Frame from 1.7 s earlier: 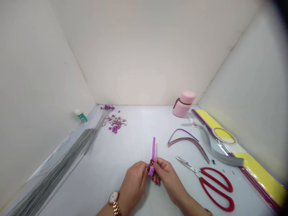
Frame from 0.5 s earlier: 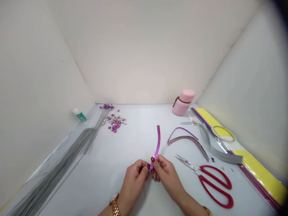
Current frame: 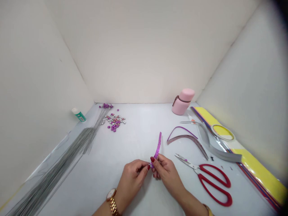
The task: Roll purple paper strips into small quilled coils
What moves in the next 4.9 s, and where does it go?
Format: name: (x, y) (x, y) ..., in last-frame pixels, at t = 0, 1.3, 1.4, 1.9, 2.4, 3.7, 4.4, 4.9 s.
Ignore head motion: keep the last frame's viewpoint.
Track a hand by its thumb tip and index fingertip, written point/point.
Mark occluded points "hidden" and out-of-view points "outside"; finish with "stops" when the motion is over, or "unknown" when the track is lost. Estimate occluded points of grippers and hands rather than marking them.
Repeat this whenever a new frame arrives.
purple paper strip: (157, 154) (154, 154) (156, 154) (153, 153) (153, 153) (152, 153) (148, 156) (146, 155)
right hand: (152, 158)/(154, 167) (152, 158)/(156, 170) (152, 159)/(158, 170) (152, 159)/(156, 170) (152, 159)/(156, 170) (151, 159)/(152, 169) (152, 162)/(148, 165) (149, 164)/(146, 167)

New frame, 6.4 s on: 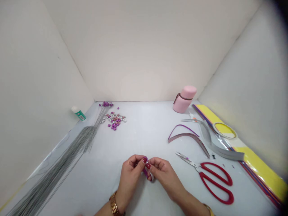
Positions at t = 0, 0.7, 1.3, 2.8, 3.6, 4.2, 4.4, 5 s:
right hand: (147, 163)/(148, 170) (150, 161)/(147, 164) (148, 162)/(146, 166) (151, 158)/(149, 165) (148, 161)/(148, 169) (150, 158)/(149, 164) (150, 159)/(147, 164) (148, 161)/(147, 167)

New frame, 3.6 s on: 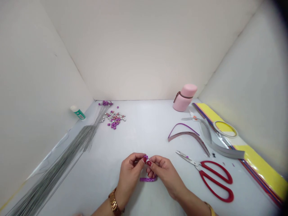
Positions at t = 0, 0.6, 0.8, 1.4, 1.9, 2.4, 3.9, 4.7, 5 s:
left hand: (145, 158)/(146, 158) (147, 162)/(150, 159) (148, 160)/(151, 160) (147, 158)/(150, 160) (146, 163)/(152, 160) (147, 161)/(150, 162) (147, 159)/(148, 159) (144, 162)/(148, 159) (145, 163)/(148, 157)
right hand: (148, 160)/(148, 168) (150, 157)/(149, 163) (149, 158)/(147, 163) (148, 160)/(146, 166) (151, 157)/(148, 163) (149, 159)/(148, 165) (148, 161)/(146, 163) (148, 160)/(144, 163) (150, 157)/(146, 159)

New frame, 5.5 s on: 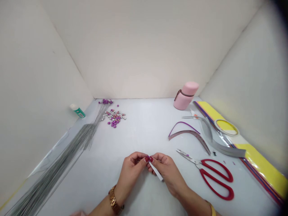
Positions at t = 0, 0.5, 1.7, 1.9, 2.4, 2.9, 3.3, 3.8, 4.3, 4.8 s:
purple paper strip: (153, 167) (147, 158) (147, 159) (149, 163) (149, 162) (151, 162) (148, 158) stops

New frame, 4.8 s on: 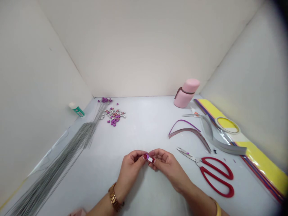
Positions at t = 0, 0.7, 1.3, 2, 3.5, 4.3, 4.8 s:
left hand: (147, 156)/(149, 156) (153, 161)/(155, 160) (150, 158)/(149, 157) (146, 164)/(152, 160) (149, 157)/(150, 154) (152, 160)/(153, 156) (150, 157)/(152, 156)
right hand: (151, 158)/(149, 157) (151, 157)/(154, 158) (151, 158)/(151, 159) (152, 163)/(156, 163) (152, 157)/(154, 158) (153, 154)/(155, 153) (152, 158)/(152, 154)

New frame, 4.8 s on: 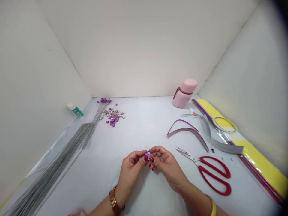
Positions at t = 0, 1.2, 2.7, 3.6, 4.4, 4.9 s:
left hand: (148, 156)/(150, 155) (148, 159)/(148, 156) (153, 162)/(151, 160) (148, 158)/(148, 151) (156, 162)/(153, 159) (154, 159)/(154, 159)
right hand: (151, 157)/(151, 153) (150, 158)/(151, 158) (151, 156)/(153, 162) (151, 155)/(151, 162) (154, 157)/(155, 163) (153, 157)/(155, 163)

